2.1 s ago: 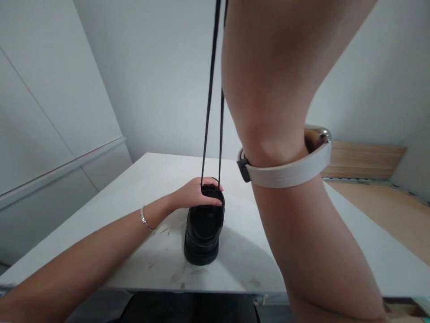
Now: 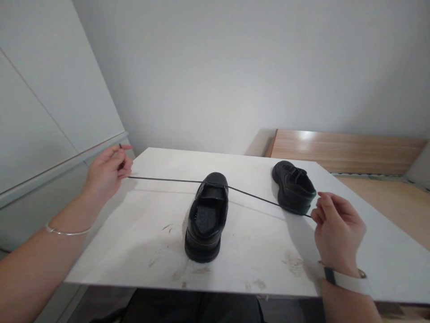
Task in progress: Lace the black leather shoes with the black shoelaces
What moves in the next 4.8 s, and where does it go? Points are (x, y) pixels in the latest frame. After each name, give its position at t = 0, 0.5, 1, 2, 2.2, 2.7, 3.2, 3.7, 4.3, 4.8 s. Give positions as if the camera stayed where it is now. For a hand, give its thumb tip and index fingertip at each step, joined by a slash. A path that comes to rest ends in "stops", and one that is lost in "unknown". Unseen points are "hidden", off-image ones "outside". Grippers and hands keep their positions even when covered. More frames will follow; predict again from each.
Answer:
black shoelace: (215, 184) (214, 184) (214, 186) (215, 185) (215, 185) (213, 185) (214, 184) (215, 181) (216, 159) (204, 173)
left hand: (131, 149)/(134, 151) (192, 186)/(194, 188) (196, 190)/(199, 193) (195, 188)/(197, 189) (197, 188)/(200, 190) (201, 185)/(203, 185) (203, 189)/(204, 195) (210, 180)/(211, 184) (221, 124)/(218, 123) (214, 132)/(212, 134)
right hand: (320, 195)/(322, 197) (251, 188)/(251, 188) (235, 192)/(230, 193) (232, 192)/(227, 193) (232, 192)/(227, 193) (230, 191)/(224, 190) (225, 193)/(220, 197) (221, 180)/(217, 182) (224, 118)/(220, 124) (208, 135)/(212, 134)

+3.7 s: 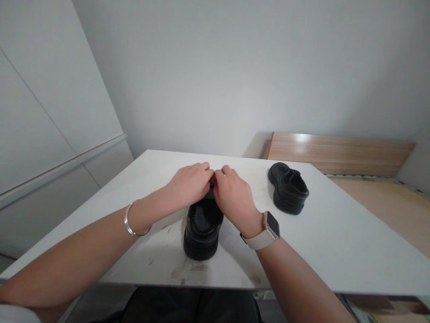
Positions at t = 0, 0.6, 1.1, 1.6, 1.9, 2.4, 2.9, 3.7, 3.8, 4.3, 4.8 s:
black shoelace: (212, 181) (212, 159) (202, 172) (205, 184) (207, 186) (210, 185) stops
left hand: (208, 181)/(208, 184) (217, 128)/(215, 128) (211, 135)/(209, 137) (168, 133)/(169, 141) (148, 152)/(150, 154) (166, 168)/(167, 166) (192, 191)/(196, 194) (198, 191)/(198, 192) (197, 191)/(197, 193) (198, 189)/(198, 191) (198, 187)/(199, 190)
right hand: (219, 180)/(214, 182) (219, 123)/(215, 128) (205, 138)/(209, 137) (261, 155)/(266, 169) (284, 179)/(294, 195) (277, 185)/(280, 191) (234, 195)/(234, 196) (228, 197)/(227, 197) (228, 197)/(227, 197) (231, 196)/(228, 196) (229, 196)/(223, 196)

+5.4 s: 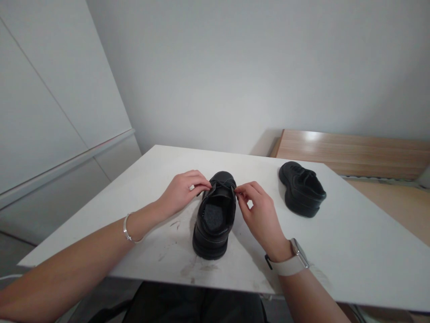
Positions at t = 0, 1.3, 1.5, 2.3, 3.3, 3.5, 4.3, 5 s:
black leather shoe: (214, 215) (225, 216) stops
black shoelace: (222, 185) (227, 182) (228, 168) (228, 179) (226, 187) stops
left hand: (209, 186)/(211, 190) (223, 137)/(220, 143) (233, 137)/(226, 143) (215, 145)/(210, 148) (209, 192)/(212, 195) (210, 192)/(213, 195) stops
right hand: (240, 194)/(234, 195) (237, 147)/(236, 150) (230, 145)/(231, 149) (262, 149)/(261, 152) (247, 198)/(240, 199) (246, 198)/(240, 199) (246, 196)/(241, 196) (244, 200)/(238, 202)

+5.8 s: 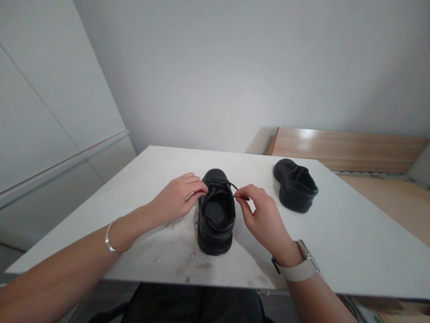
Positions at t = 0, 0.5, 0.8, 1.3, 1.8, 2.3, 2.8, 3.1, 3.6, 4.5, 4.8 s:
black leather shoe: (216, 212) (217, 212) (218, 212) (217, 212) (211, 215) (196, 220) (194, 220) (194, 222) (195, 223) (198, 227) (198, 227)
black shoelace: (220, 184) (220, 184) (220, 184) (221, 183) (218, 188) (208, 189) (206, 189) (205, 190) (202, 189) (202, 193) (206, 192)
left hand: (204, 191)/(208, 195) (206, 190)/(210, 193) (209, 189)/(211, 193) (208, 191)/(212, 192) (201, 190)/(211, 188) (190, 192)/(197, 191) (189, 195)/(196, 195) (191, 197)/(196, 197) (193, 199)/(198, 199) (210, 193)/(208, 199) (204, 200)/(209, 203)
right hand: (241, 199)/(235, 200) (241, 197)/(237, 198) (241, 195)/(236, 198) (241, 189)/(235, 191) (235, 190)/(228, 193) (224, 196)/(217, 199) (221, 197)/(216, 198) (216, 195)/(213, 200) (210, 201)/(204, 203) (203, 184)/(199, 190) (209, 187)/(197, 193)

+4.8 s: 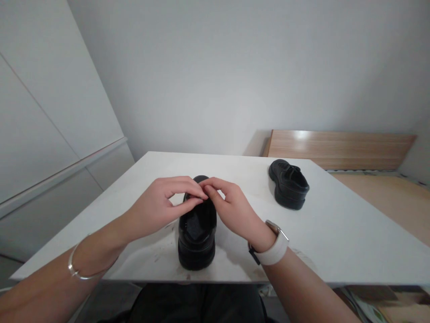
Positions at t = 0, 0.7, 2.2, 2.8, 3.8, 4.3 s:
left hand: (201, 197)/(206, 200) (184, 192)/(184, 197) (202, 189)/(200, 189) (207, 193)/(207, 193) (208, 196)/(206, 195) (202, 197)/(202, 206)
right hand: (206, 186)/(195, 192) (218, 186)/(218, 190) (225, 185)/(227, 181) (211, 191)/(204, 190) (210, 203)/(207, 205) (211, 193)/(203, 193)

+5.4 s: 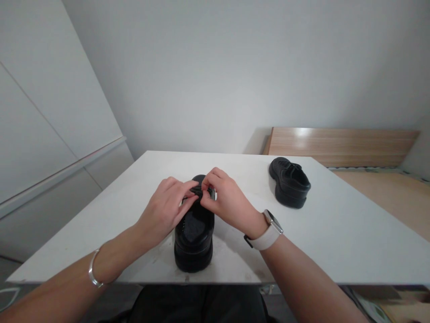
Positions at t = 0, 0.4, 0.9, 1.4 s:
black leather shoe: (195, 224) (195, 224) (204, 211) (229, 179)
black shoelace: (200, 191) (202, 194) (211, 186) (229, 162)
black leather shoe: (290, 182) (290, 182) (290, 182) (283, 175)
left hand: (193, 197)/(199, 188) (194, 203)/(199, 194) (202, 191)/(214, 181) (221, 167)/(228, 159)
right hand: (207, 192)/(204, 194) (212, 190)/(209, 191) (262, 178)/(270, 173) (278, 179)/(281, 183)

